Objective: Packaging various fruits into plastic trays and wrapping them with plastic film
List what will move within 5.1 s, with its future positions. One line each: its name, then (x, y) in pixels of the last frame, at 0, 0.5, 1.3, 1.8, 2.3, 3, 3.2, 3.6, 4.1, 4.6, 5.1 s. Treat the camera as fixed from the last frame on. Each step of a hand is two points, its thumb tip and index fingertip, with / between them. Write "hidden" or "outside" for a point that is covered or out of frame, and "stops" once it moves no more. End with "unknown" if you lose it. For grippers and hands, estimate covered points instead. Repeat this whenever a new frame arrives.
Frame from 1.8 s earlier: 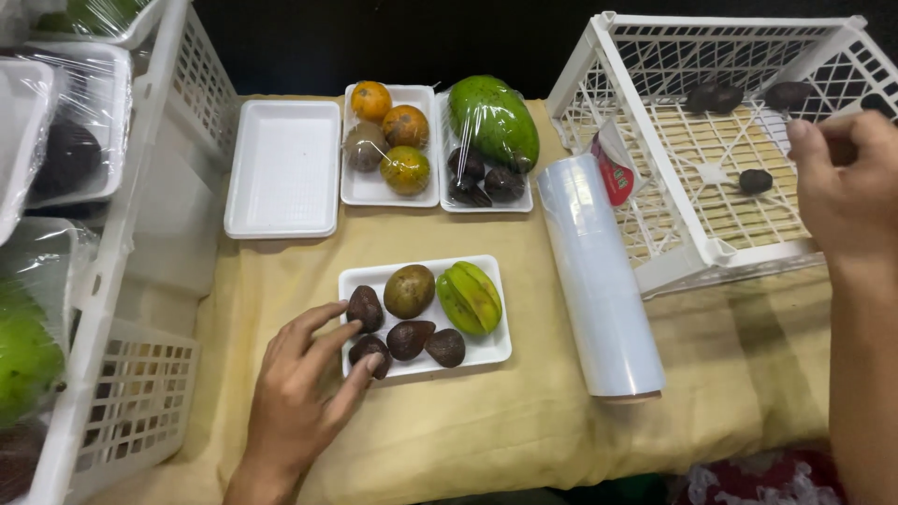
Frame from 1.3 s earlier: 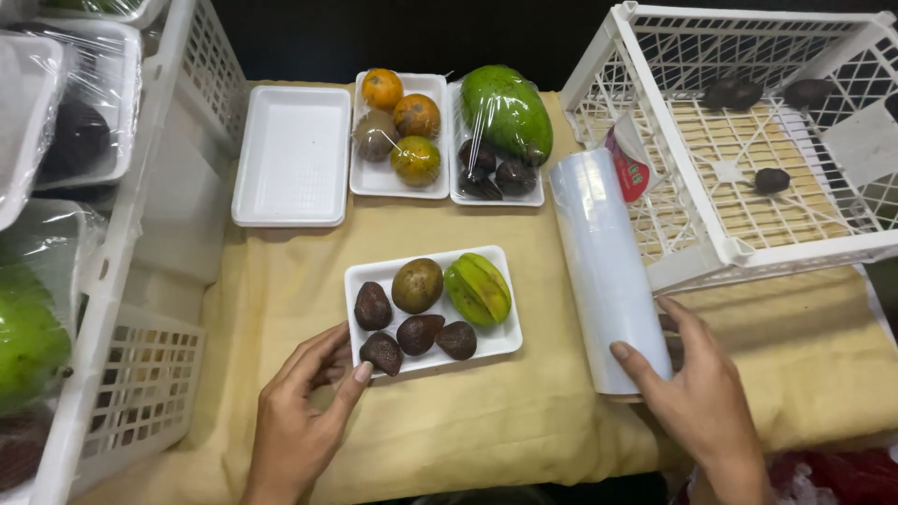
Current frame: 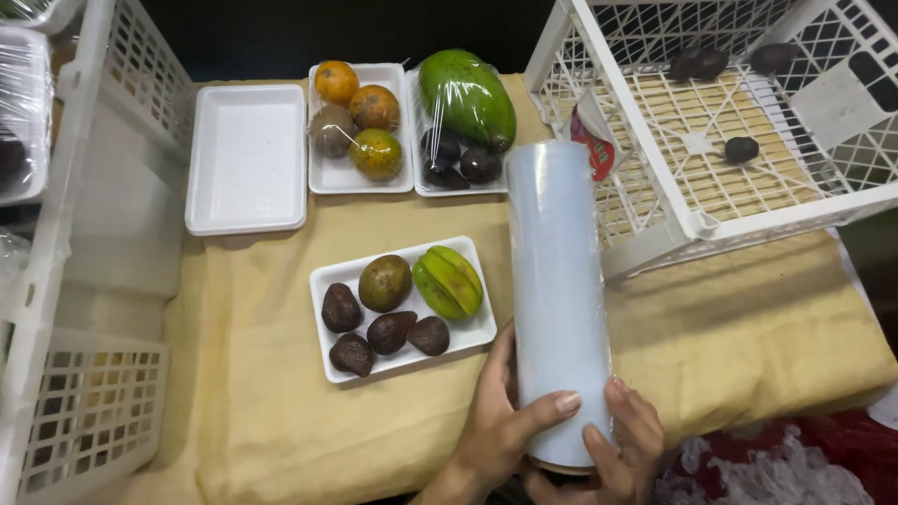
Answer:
roll of clear plastic film: (560, 306) (600, 372) (518, 408) (517, 409) (526, 411) (567, 386) (527, 387) (431, 399) (427, 406) (407, 402) (381, 372)
left hand: (568, 399)/(549, 322) (522, 478)/(579, 442) (450, 328)/(455, 327) (384, 320)/(392, 327) (380, 287)/(384, 295) (501, 435)/(473, 337) (543, 491)/(470, 346) (432, 483)/(433, 362) (438, 495)/(428, 368) (396, 486)/(411, 382) (346, 433)/(389, 368)
right hand: (567, 434)/(601, 429) (658, 375)/(631, 399) (552, 434)/(534, 331) (526, 424)/(520, 334) (533, 422)/(520, 319) (589, 385)/(569, 294) (564, 401)/(575, 277) (534, 377)/(540, 332) (488, 409)/(504, 353) (514, 377)/(489, 388) (464, 387)/(460, 340)

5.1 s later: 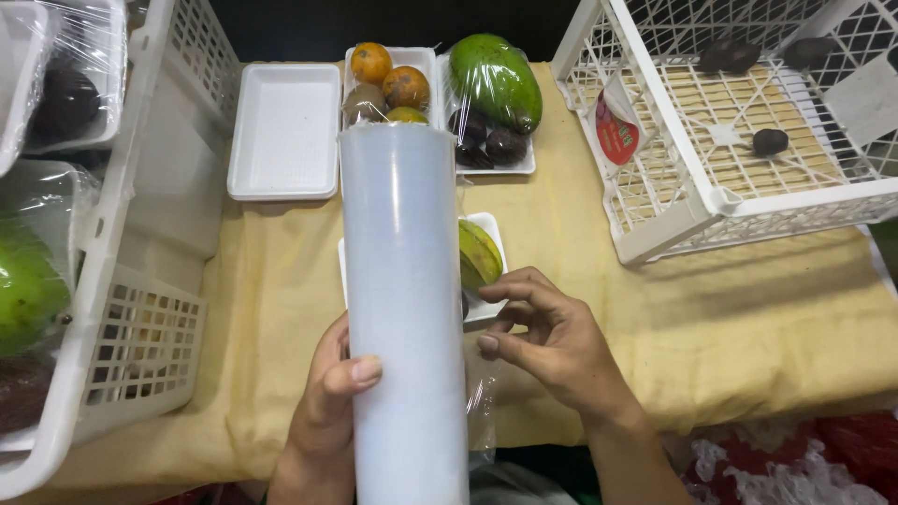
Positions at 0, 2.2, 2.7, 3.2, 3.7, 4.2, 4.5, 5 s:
roll of clear plastic film: (406, 320) hidden hidden hidden (580, 295) (538, 285) (529, 316) (561, 292)
left hand: (374, 364)/(413, 317) (419, 250)/(428, 258) (466, 253)/(532, 248) (504, 279)/(515, 295) (413, 226)/(419, 247) (290, 168)/(311, 197) (230, 105)/(273, 147) (61, 43)/(106, 61)

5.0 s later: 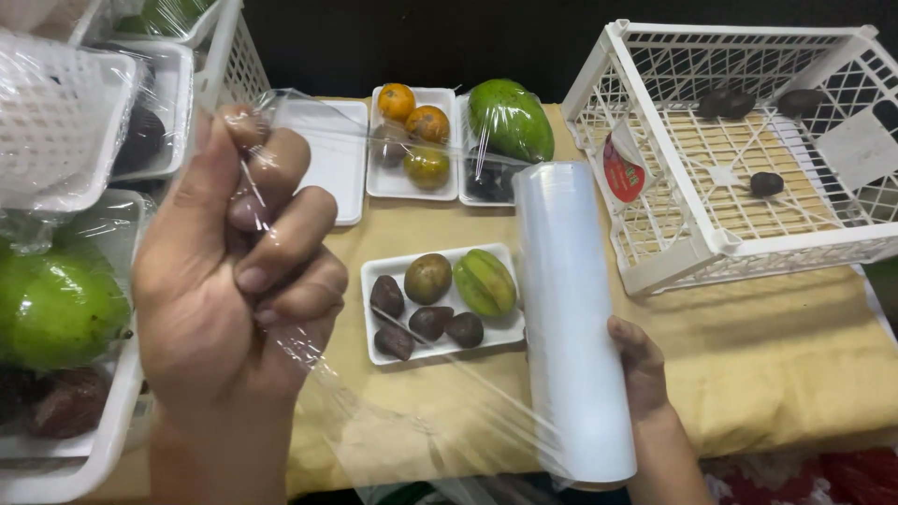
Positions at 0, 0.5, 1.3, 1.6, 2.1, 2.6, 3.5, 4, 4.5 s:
roll of clear plastic film: (574, 324) (586, 329) (581, 304) (586, 303) (593, 306) (583, 303) (612, 311) (609, 323) (595, 314)
white foam tray with starfruit and brown fruits: (443, 303) (443, 303) (443, 303) (443, 303) (443, 303) (456, 291) (456, 268) (451, 290) (450, 302)
left hand: (215, 128)/(244, 140) (49, 133)/(100, 144) (64, 212)/(87, 235) (164, 224)/(171, 245) (296, 275)/(284, 264) (391, 292)/(373, 304) (410, 286)/(356, 266) (389, 305)/(396, 279) (385, 324)/(408, 301)
right hand: (605, 336)/(554, 310) (613, 321)/(567, 315) (594, 285)/(560, 284) (598, 283)/(548, 285) (595, 290)/(567, 282) (588, 288)/(554, 279) (652, 301)/(603, 284) (653, 303)/(605, 292) (619, 292)/(583, 281)

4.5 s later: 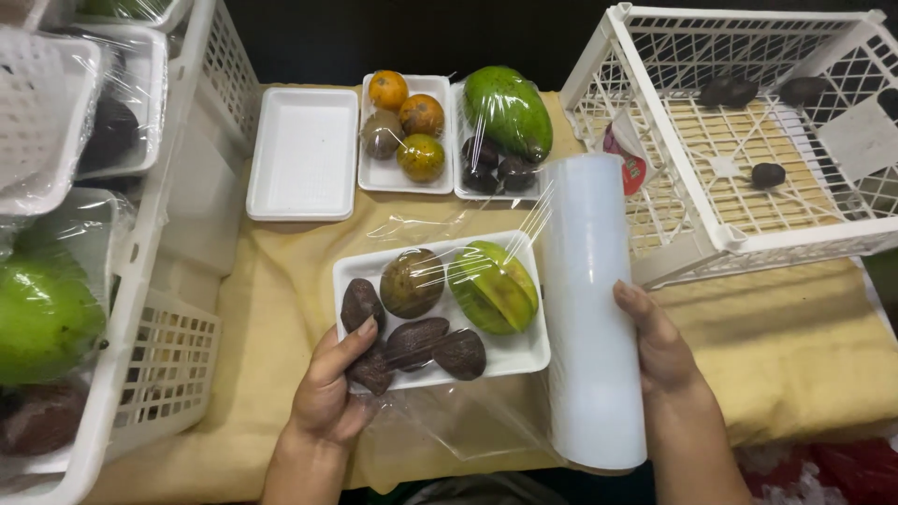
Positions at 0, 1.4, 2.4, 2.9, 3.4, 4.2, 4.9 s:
roll of clear plastic film: (593, 311) (492, 328) (492, 328) (472, 326) (397, 324) (324, 348) (382, 348)
white foam tray with starfruit and brown fruits: (442, 310) (531, 290) (580, 296) (606, 293) (639, 313) (543, 317) (528, 318)
left hand: (375, 324)/(400, 299) (444, 283)/(480, 279) (413, 285)/(456, 283) (484, 305)/(408, 234) (379, 303)/(398, 274) (301, 300)/(346, 289) (413, 309)/(389, 266)
right hand: (618, 287)/(579, 275) (652, 244)/(563, 241) (689, 252)/(613, 234) (717, 256)/(647, 233) (743, 274)/(680, 255) (623, 282)/(579, 272) (601, 301)/(605, 270)

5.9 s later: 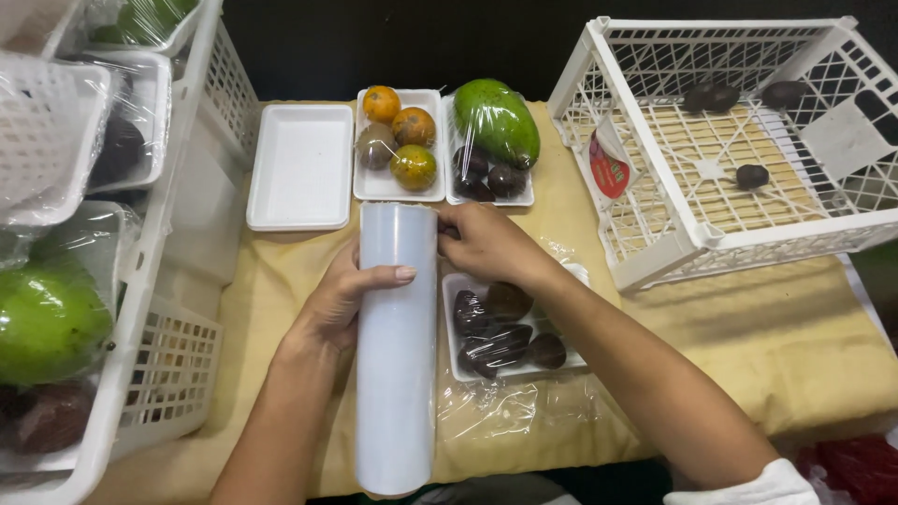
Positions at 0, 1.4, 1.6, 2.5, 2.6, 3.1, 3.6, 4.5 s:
roll of clear plastic film: (396, 348) (374, 365) (366, 376) (199, 420) (164, 429) (629, 291) (631, 302) (647, 304)
white foam tray with starfruit and brown fruits: (515, 323) (515, 323) (515, 323) (515, 323) (515, 323) (515, 323) (508, 309) (459, 324)
left hand: (420, 274)/(408, 230) (376, 305)/(386, 242) (354, 344)/(373, 257) outside/(115, 163) outside/(249, 154) (422, 327)/(406, 320) (449, 336)/(438, 344) (388, 338)/(381, 305)
right hand: (432, 240)/(424, 241) (432, 299)/(429, 261) (431, 300)/(428, 261) (415, 340)/(394, 294) (427, 410)/(371, 369) (667, 374)/(613, 321) (672, 358)/(622, 330) (691, 371)/(567, 301)

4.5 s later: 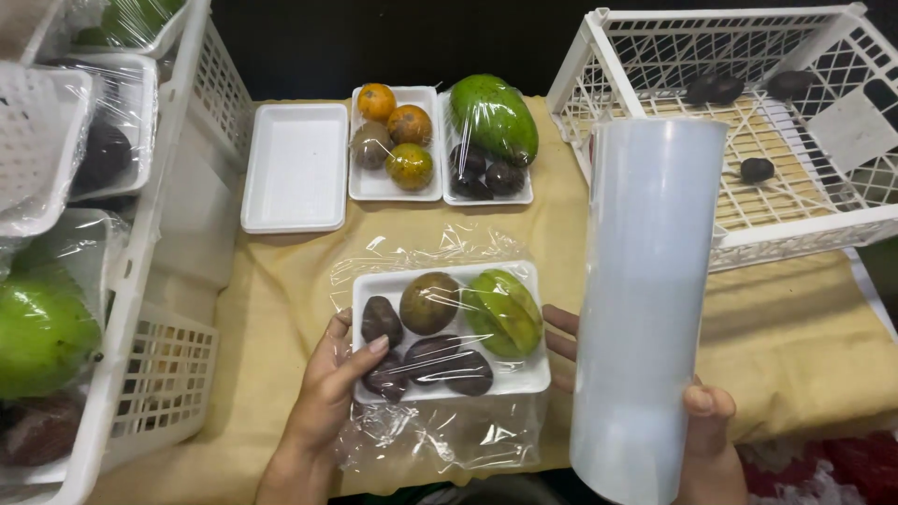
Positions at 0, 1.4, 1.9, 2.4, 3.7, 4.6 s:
roll of clear plastic film: (643, 311) (601, 279) stops
white foam tray with starfruit and brown fruits: (450, 332) (455, 345) (442, 300) (443, 324) (477, 311) (403, 306)
left hand: (383, 344)/(375, 309) (362, 288)/(398, 261) (415, 412)/(425, 328) (409, 378)/(417, 334) (428, 292)/(448, 269) (344, 274)/(373, 261)
right hand: (687, 385)/(561, 307) (535, 376)/(542, 285) (501, 360)/(541, 282) (513, 292)/(504, 317) (542, 311)/(529, 296) (468, 290)/(438, 265)

